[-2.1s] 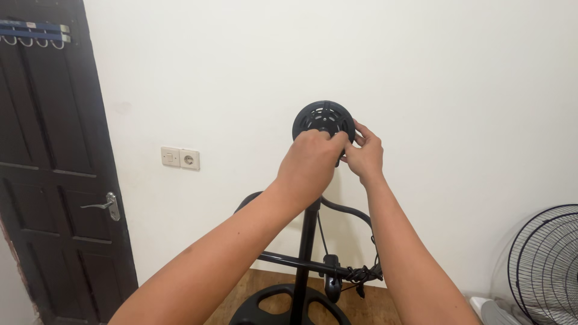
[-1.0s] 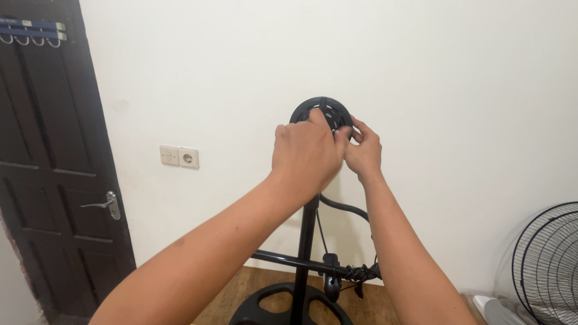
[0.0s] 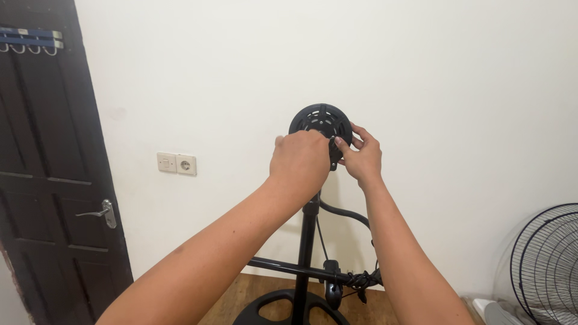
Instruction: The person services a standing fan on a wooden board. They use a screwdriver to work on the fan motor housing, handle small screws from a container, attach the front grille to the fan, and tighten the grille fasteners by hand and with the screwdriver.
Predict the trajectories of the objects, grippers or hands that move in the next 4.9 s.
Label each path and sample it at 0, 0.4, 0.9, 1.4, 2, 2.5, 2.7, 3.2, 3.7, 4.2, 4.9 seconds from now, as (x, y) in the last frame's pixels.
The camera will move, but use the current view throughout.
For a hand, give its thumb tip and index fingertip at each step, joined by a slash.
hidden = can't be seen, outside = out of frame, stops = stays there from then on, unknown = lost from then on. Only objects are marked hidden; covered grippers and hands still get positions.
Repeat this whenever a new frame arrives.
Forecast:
orange-handled screwdriver: hidden hidden (311, 142) (306, 152) (300, 164) (362, 217) (395, 251) outside outside outside outside
left hand: (317, 156)/(315, 158) (315, 153)/(316, 153) (307, 145)/(298, 152) (302, 156)/(298, 156) (293, 169)/(283, 178) (359, 239)/(357, 235) (397, 266)/(394, 267) outside outside outside outside
right hand: (337, 140)/(348, 123) (332, 143)/(343, 127) (328, 143)/(340, 127) (330, 143)/(341, 127) (327, 142)/(343, 125) (385, 207)/(393, 199) (427, 242)/(434, 237) outside outside outside outside

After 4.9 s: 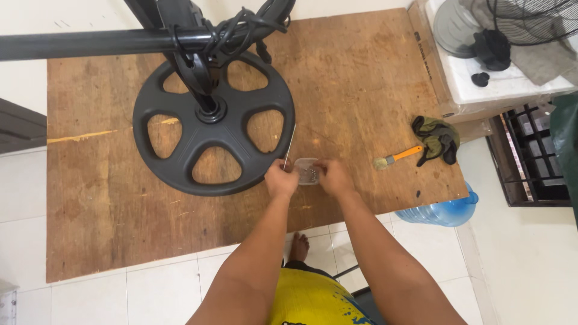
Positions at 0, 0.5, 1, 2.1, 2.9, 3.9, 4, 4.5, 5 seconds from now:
orange-handled screwdriver: (288, 153) (297, 159) stops
right hand: (316, 168)/(313, 163) (318, 179)/(311, 168) (310, 183)/(308, 169) (324, 178)/(318, 176) (319, 178)/(318, 173) (318, 180)/(320, 173) (318, 177)/(318, 173) (324, 169)/(321, 165) (320, 172)/(318, 168)

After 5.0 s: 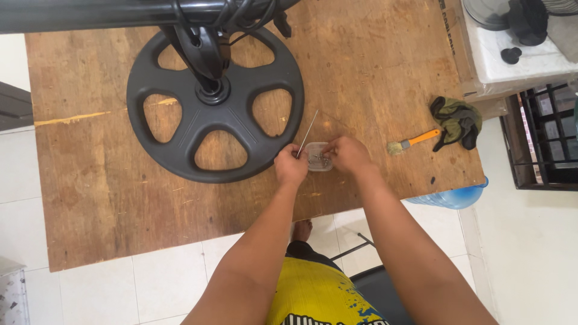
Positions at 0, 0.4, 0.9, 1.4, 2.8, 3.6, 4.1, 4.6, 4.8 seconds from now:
orange-handled screwdriver: (304, 141) (306, 140) (308, 140) (306, 141) (300, 149) (327, 160) outside hidden hidden
small clear plastic container: (318, 156) (319, 158) (319, 158) (317, 158) (313, 167) stops
small metal screw: hidden hidden hidden hidden (322, 158) (402, 64) outside hidden hidden
left hand: (305, 150)/(301, 151) (307, 150)/(303, 150) (309, 151)/(305, 152) (307, 151)/(304, 153) (301, 160)/(297, 162) (320, 183)/(313, 178) outside unknown
right hand: (327, 157)/(325, 152) (332, 164)/(327, 159) (334, 159)/(333, 149) (331, 157)/(331, 151) (323, 151)/(314, 150) (404, 67)/(408, 59) outside unknown

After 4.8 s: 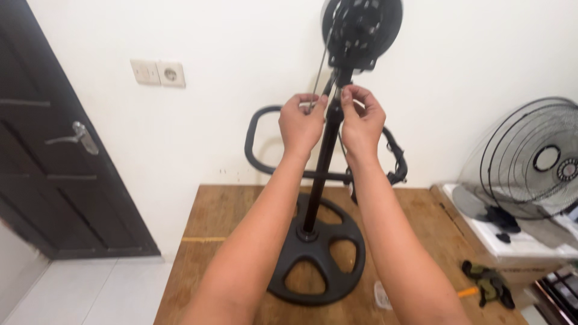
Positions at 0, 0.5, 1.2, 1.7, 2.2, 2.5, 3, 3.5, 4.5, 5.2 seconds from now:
orange-handled screwdriver: (318, 79) (292, 50) (319, 26) (321, 28) (321, 32) (321, 28) (320, 30) (321, 34) (334, 64) (336, 60)
small metal screw: (344, 88) (349, 62) (345, 29) (347, 28) (347, 31) hidden hidden hidden hidden hidden
left hand: (324, 98)/(318, 103) (318, 51)/(311, 55) (332, 35)/(322, 25) (332, 38)/(324, 26) (332, 39)/(324, 25) (331, 41)/(323, 29) (331, 41)/(323, 30) (328, 52)/(318, 34) (332, 79)/(322, 86) (337, 79)/(332, 84)
right hand: (346, 93)/(345, 91) (349, 64)/(349, 63) (348, 33)/(347, 33) (349, 31)/(348, 33) (348, 33)/(345, 38) (347, 35)/(383, 52) (347, 30)/(398, 9) (341, 33)/(397, 14) (347, 34)/(401, 14) (349, 36)/(401, 15)

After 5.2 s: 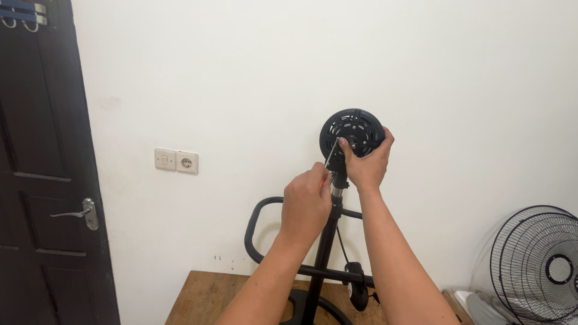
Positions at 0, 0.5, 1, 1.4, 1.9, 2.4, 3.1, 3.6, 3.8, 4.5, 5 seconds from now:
orange-handled screwdriver: (327, 161) (326, 162) (324, 162) (326, 157) (331, 148) (324, 146) (324, 144) (331, 142) (333, 141) stops
left hand: (328, 176)/(323, 180) (326, 174)/(321, 179) (326, 174)/(320, 178) (329, 163)/(314, 165) (328, 158)/(327, 156) (324, 151)/(314, 159) (322, 142)/(308, 160) (330, 148)/(330, 146) (329, 148)/(316, 143) (330, 136)/(315, 138) (315, 147)/(320, 149)

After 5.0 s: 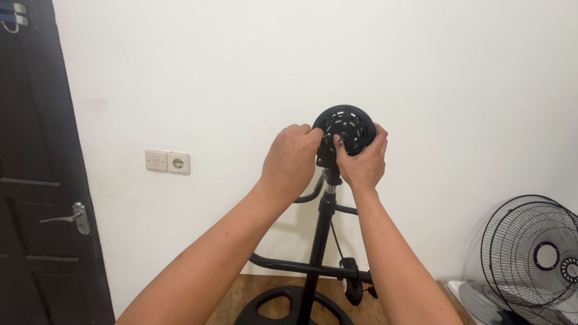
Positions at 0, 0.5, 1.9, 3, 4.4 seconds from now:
orange-handled screwdriver: (323, 136) (313, 137) (416, 308) outside outside
left hand: (305, 147)/(311, 149) (308, 139)/(295, 154) (412, 323)/(407, 321) outside (359, 314)/(355, 318)
right hand: (335, 137)/(373, 126) (335, 136)/(373, 125) (472, 271)/(502, 277) outside (440, 226)/(435, 231)

